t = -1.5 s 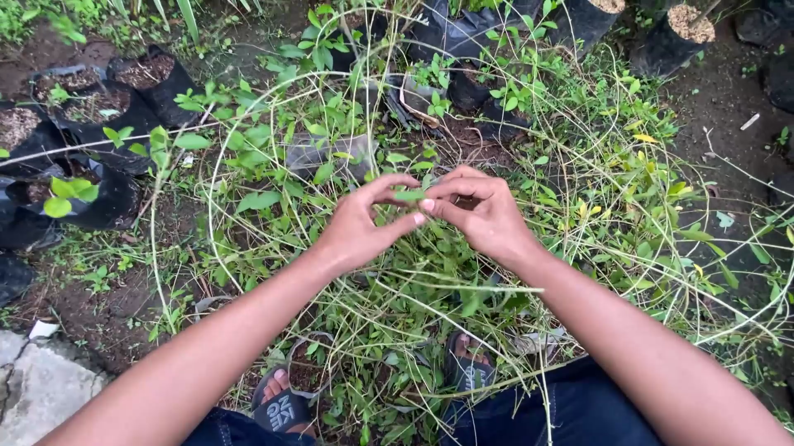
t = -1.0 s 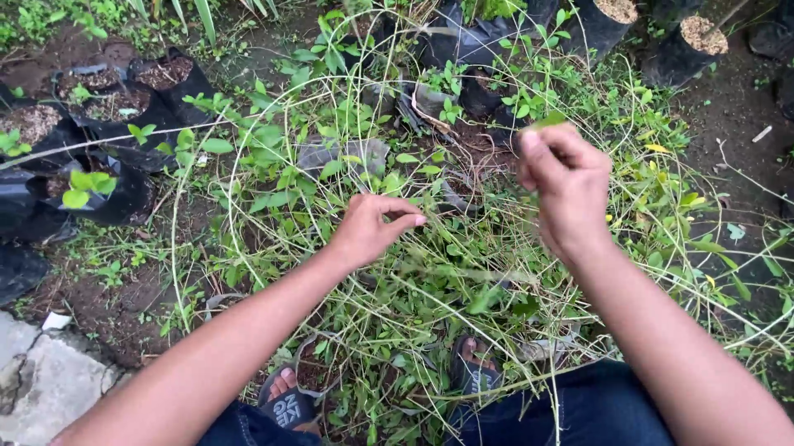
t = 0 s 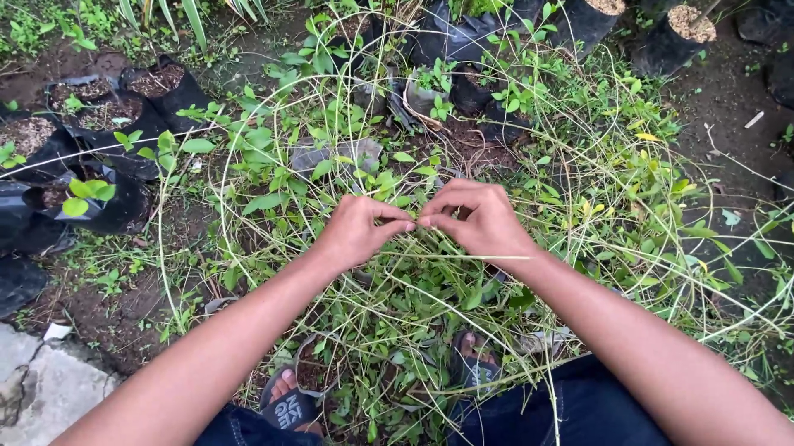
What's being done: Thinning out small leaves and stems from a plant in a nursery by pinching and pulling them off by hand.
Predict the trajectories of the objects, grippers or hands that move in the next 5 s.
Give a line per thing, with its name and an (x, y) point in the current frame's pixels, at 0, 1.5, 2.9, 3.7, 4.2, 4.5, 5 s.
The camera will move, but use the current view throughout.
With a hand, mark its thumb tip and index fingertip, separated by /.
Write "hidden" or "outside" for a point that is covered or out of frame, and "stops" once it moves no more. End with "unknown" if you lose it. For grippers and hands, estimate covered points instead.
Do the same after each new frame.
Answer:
thin, mostly bare vine stem: (416, 238) (437, 245) (416, 230) (427, 228) (404, 224) (413, 234) (429, 236)
left hand: (401, 230)/(409, 223) (441, 225)/(432, 223) (404, 197)/(410, 198) (412, 206)/(416, 222) (381, 169)/(396, 178) (395, 188)/(400, 185) (408, 219)/(415, 218)
right hand: (427, 223)/(423, 218) (453, 225)/(436, 223) (448, 214)/(431, 211) (447, 214)/(444, 215) (454, 237)/(449, 239) (450, 231)/(448, 256) (458, 248)/(462, 230)

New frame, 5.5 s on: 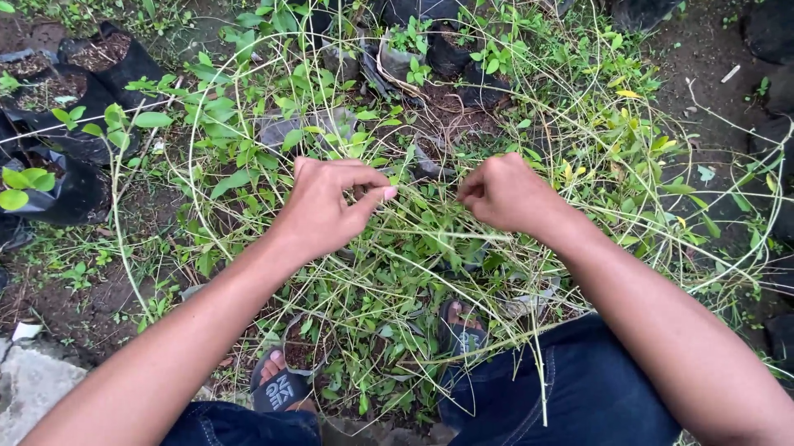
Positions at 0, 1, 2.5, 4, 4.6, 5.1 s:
thin, mostly bare vine stem: (407, 213) (404, 220) (382, 199) (377, 197) (391, 190) hidden
left hand: (377, 186)/(388, 189) (378, 184)/(386, 187) (346, 168)/(356, 165) (338, 166)/(346, 165) (355, 165)/(364, 164) (391, 182)/(409, 123)
right hand: (473, 202)/(467, 205) (484, 217)/(483, 217) (511, 164)/(495, 118) (505, 226)/(496, 223) (497, 223)/(502, 237) (512, 186)/(514, 184)

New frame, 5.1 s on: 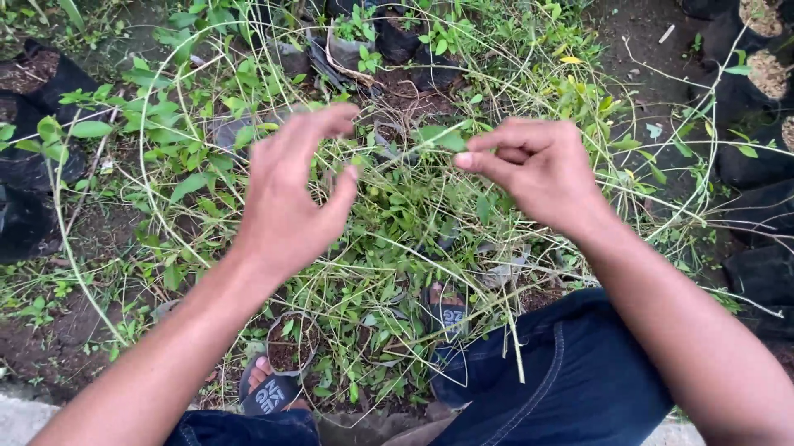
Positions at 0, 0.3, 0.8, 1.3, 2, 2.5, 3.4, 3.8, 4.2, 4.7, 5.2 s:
short green sprig: (434, 139) (412, 164) (262, 69) hidden hidden hidden hidden hidden hidden hidden hidden
thin vine stem with a few leaves: hidden hidden hidden hidden (413, 190) (374, 189) (385, 211) (390, 206) hidden hidden hidden
long leafy vine branch: (161, 121) (161, 121) (161, 121) (161, 121) (161, 121) (161, 121) (161, 121) (161, 121) (161, 121) (174, 147) (224, 131)
left hand: (345, 169)/(353, 107) (384, 181)/(400, 161) (247, 103)/(261, 92) (344, 147)/(317, 78) (394, 211)/(401, 199) (360, 185)/(369, 183) (377, 214)/(383, 208) (369, 214)/(383, 210) (284, 167)/(281, 134) (239, 192)/(209, 174) (247, 166)/(246, 152)
right hand: (464, 160)/(466, 158) (434, 168)/(421, 160) (476, 175)/(472, 167) (474, 202)/(461, 205) (438, 186)/(430, 154) (421, 200)/(408, 181) (407, 207)/(398, 200) (417, 188)/(406, 191) (439, 171)/(429, 144) (392, 183)/(380, 172) (259, 164)/(245, 129)

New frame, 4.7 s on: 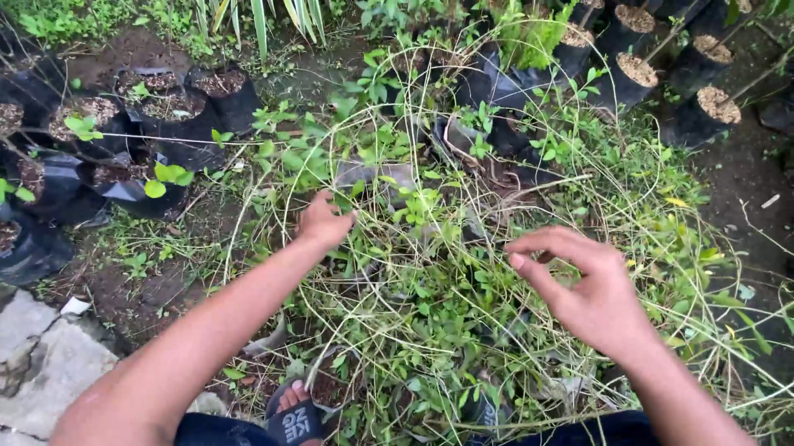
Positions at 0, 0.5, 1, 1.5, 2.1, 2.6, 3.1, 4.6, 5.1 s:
long leafy vine branch: (316, 167) (367, 169) (388, 162) (411, 189) (405, 174) (452, 179) (453, 176) (438, 180) (456, 167)
left hand: (351, 219)/(330, 196) (371, 201)/(373, 189) (382, 171)/(387, 167) (401, 215)/(396, 197) (400, 211)/(384, 194) (433, 231)/(417, 214) (431, 233)/(415, 220) (424, 233)/(415, 193) (415, 218)/(417, 185)
right hand: (518, 264)/(508, 250) (384, 203)/(382, 171) (410, 193)/(399, 187) (440, 241)/(420, 235) (443, 250)/(432, 232) (455, 189)/(456, 176) (471, 172)/(459, 171) (505, 207)/(504, 171) (446, 202)/(443, 191)

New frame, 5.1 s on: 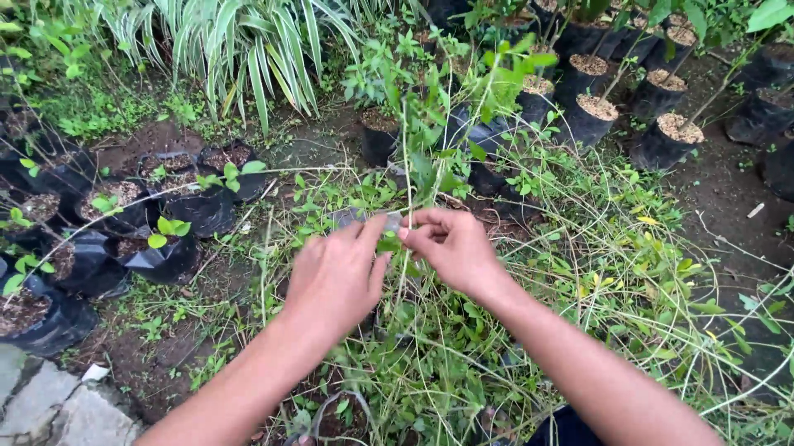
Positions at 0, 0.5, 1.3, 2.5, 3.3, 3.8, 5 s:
long leafy vine branch: (409, 204) (404, 220) (397, 220) (409, 217) (423, 211) (438, 213) (448, 213)
left hand: (378, 251)/(379, 223) (381, 204)/(396, 198) (389, 202)/(397, 204) (411, 225)/(409, 213) (426, 254)/(433, 233) (434, 271)/(445, 252) (437, 293)/(427, 308)
right hand: (406, 236)/(405, 226) (412, 260)/(410, 241) (406, 269)/(401, 244) (431, 230)/(428, 232) (440, 220)/(448, 182) (449, 204)/(442, 202) (454, 219)/(447, 212)

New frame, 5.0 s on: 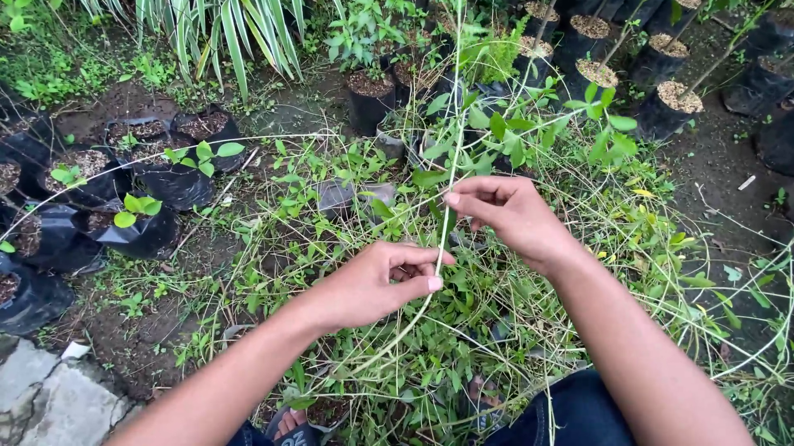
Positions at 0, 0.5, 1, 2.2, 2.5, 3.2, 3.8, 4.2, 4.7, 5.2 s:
long leafy vine branch: (449, 198) (451, 196) (447, 196) (494, 182) (510, 182) (414, 192) (414, 200) (376, 182) (423, 199) (419, 202)
long bare side shoot: hidden hidden hidden (185, 102) (154, 220) (113, 274) stops
left hand: (438, 283)/(426, 299) (432, 279)/(444, 254) (433, 284)/(439, 263) (183, 126)/(196, 132) (100, 207)/(121, 194) (411, 176)/(411, 159) (418, 195)/(416, 188) (374, 173)/(372, 161) (416, 208)/(425, 194) (411, 214)/(422, 200)
right hand: (455, 204)/(447, 196) (464, 197)/(453, 189) (449, 197)/(447, 179) (493, 183)/(494, 170) (513, 176)/(513, 169) (423, 223)/(408, 187) (418, 218)/(420, 208) (411, 231)/(404, 227) (440, 202)/(462, 178) (446, 199)/(442, 198)

